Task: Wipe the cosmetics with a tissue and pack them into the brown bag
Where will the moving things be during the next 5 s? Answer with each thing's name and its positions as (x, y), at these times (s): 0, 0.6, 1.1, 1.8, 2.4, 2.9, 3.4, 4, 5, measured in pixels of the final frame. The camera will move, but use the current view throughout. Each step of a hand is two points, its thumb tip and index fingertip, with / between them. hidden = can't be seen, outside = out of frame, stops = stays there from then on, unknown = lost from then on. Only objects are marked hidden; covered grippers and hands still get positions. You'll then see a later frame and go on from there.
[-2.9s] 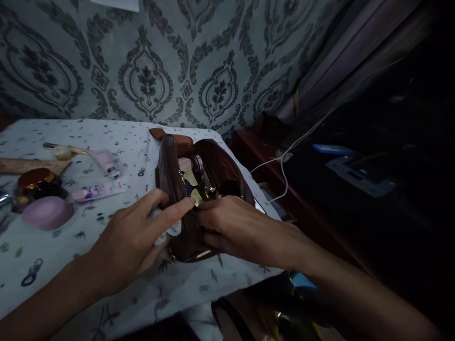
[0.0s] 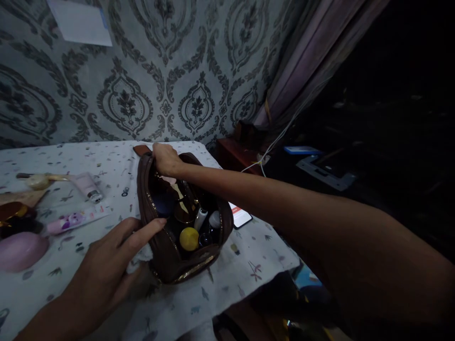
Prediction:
white tissue: (141, 256) (140, 257) (140, 256) (141, 255) (142, 254) (142, 253) (142, 252) (141, 253) (88, 256)
left hand: (134, 250)/(161, 225) (131, 250)/(160, 222) (136, 250)/(161, 222) (138, 249)/(164, 221) (138, 249)/(165, 221) (141, 248)/(165, 220) (139, 249)/(165, 219) (135, 250)/(165, 219) (82, 255)/(98, 255)
right hand: (156, 160)/(151, 159) (159, 160)/(160, 155) (157, 168)/(152, 165) (153, 165)/(152, 156) (152, 165)/(153, 155) (152, 157)/(150, 155) (152, 160)/(152, 158) (156, 169)/(154, 156) (153, 313)/(132, 331)

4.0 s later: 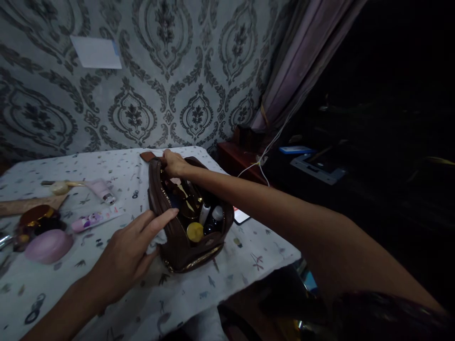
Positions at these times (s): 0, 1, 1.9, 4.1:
white tissue: (157, 240) (113, 245) outside (159, 238)
left hand: (151, 239)/(175, 211) (108, 244)/(120, 244) outside (150, 240)/(177, 214)
right hand: (164, 173)/(161, 161) (171, 278)/(157, 288) (74, 290)/(71, 286) (173, 207)/(166, 202)

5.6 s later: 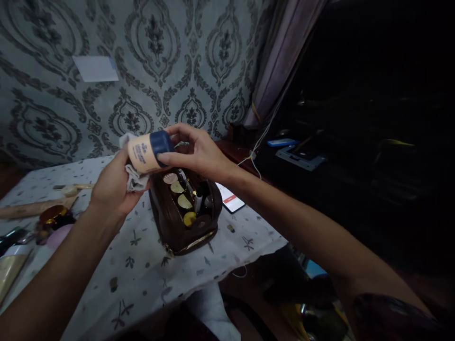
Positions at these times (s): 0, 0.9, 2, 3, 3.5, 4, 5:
white tissue: hidden (127, 199) (129, 212) (123, 220) (126, 225) (123, 242) (117, 240)
beige bottle with blue cap: (150, 152) (166, 169) (165, 170) (169, 172) (169, 172) (169, 172) hidden
right hand: (156, 158)/(159, 140) (172, 176)/(168, 169) (169, 178)/(167, 169) (164, 156)/(164, 156) unknown

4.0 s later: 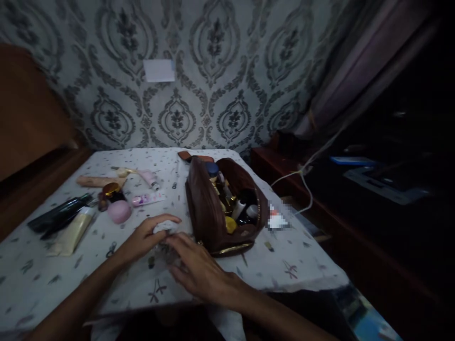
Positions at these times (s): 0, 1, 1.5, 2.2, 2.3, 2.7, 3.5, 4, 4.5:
white tissue: (165, 230) (157, 226) (153, 224) (158, 233) (158, 232) hidden hidden hidden (162, 232)
pale pink tube with silver cap: (149, 178) (149, 178) (148, 180) (132, 187) (131, 187) (131, 191) stops
small cream jar: (123, 173) (123, 173) (123, 173) (123, 173) (123, 173) (123, 173) (128, 173) (128, 179) (124, 184)
thin gold cosmetic stick: (126, 170) (126, 170) (126, 170) (126, 170) (126, 170) (125, 171) (129, 166) (132, 171) (138, 177)
left hand: (170, 229)/(178, 223) (155, 222)/(157, 221) (155, 224)/(155, 225) (159, 234)/(158, 234) (159, 234)/(158, 234) (161, 238)/(161, 236) (162, 235)/(166, 231) (160, 234)/(161, 234) (161, 235)/(161, 234)

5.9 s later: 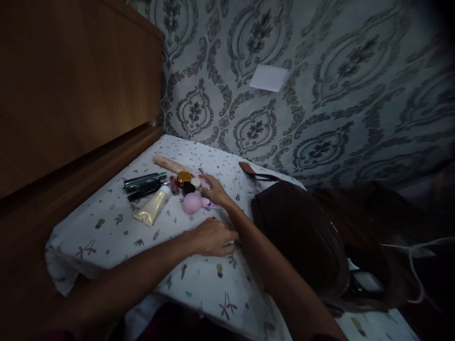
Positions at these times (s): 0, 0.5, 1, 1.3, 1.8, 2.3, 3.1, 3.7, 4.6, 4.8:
white tissue: (230, 242) (230, 242) (213, 214) (158, 172) hidden hidden (197, 204) (202, 205) (202, 199) (205, 201)
round pink jar: (193, 202) (193, 202) (193, 202) (193, 202) (193, 202) (197, 205) (206, 212) (211, 212) (212, 209) (210, 214)
pale pink tube with silver cap: (205, 181) (203, 180) (204, 184) (209, 189) (225, 190) stops
left hand: (232, 246)/(230, 244) (232, 247)/(231, 244) (216, 213)/(216, 214) (163, 171)/(167, 168) (176, 187)/(177, 180) (199, 207)/(198, 195) (205, 202)/(205, 205) (206, 203)/(209, 199) (214, 199)/(210, 189) (214, 201)/(212, 192)
right hand: (204, 189)/(198, 176) (202, 186)/(198, 176) (209, 189)/(208, 183) (214, 196)/(212, 188) (214, 211)/(212, 199) (210, 213)/(207, 203) (198, 220)/(209, 196) (202, 216)/(205, 200) (217, 207)/(213, 206) (217, 209)/(211, 206)

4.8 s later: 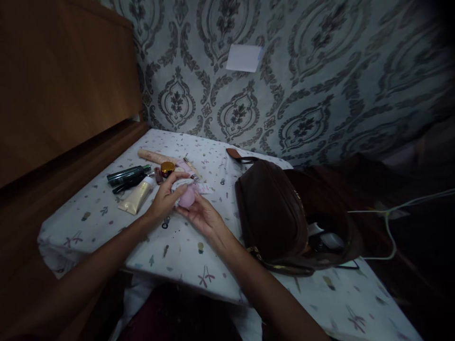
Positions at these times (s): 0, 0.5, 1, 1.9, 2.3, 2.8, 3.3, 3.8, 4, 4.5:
white tissue: (181, 185) (183, 182) (188, 189) (189, 190) (190, 191) (171, 181) (178, 185) (185, 188) (190, 191) (179, 187)
round pink jar: (187, 196) (191, 194) (196, 191) (198, 193) (199, 193) (184, 198) (196, 187) (197, 191) (198, 193) (193, 195)
left hand: (187, 183)/(188, 176) (184, 183)/(193, 180) (187, 191)/(197, 185) (194, 205)/(208, 198) (191, 195)/(199, 182) (171, 171)/(174, 176) unknown
right hand: (193, 191)/(190, 190) (191, 192)/(194, 190) (183, 200)/(193, 184) (190, 203)/(190, 192) (188, 197)/(195, 187) (187, 199)/(187, 193) (202, 185)/(192, 184) (197, 187)/(196, 183) (201, 185)/(198, 182) (194, 191)/(195, 185)

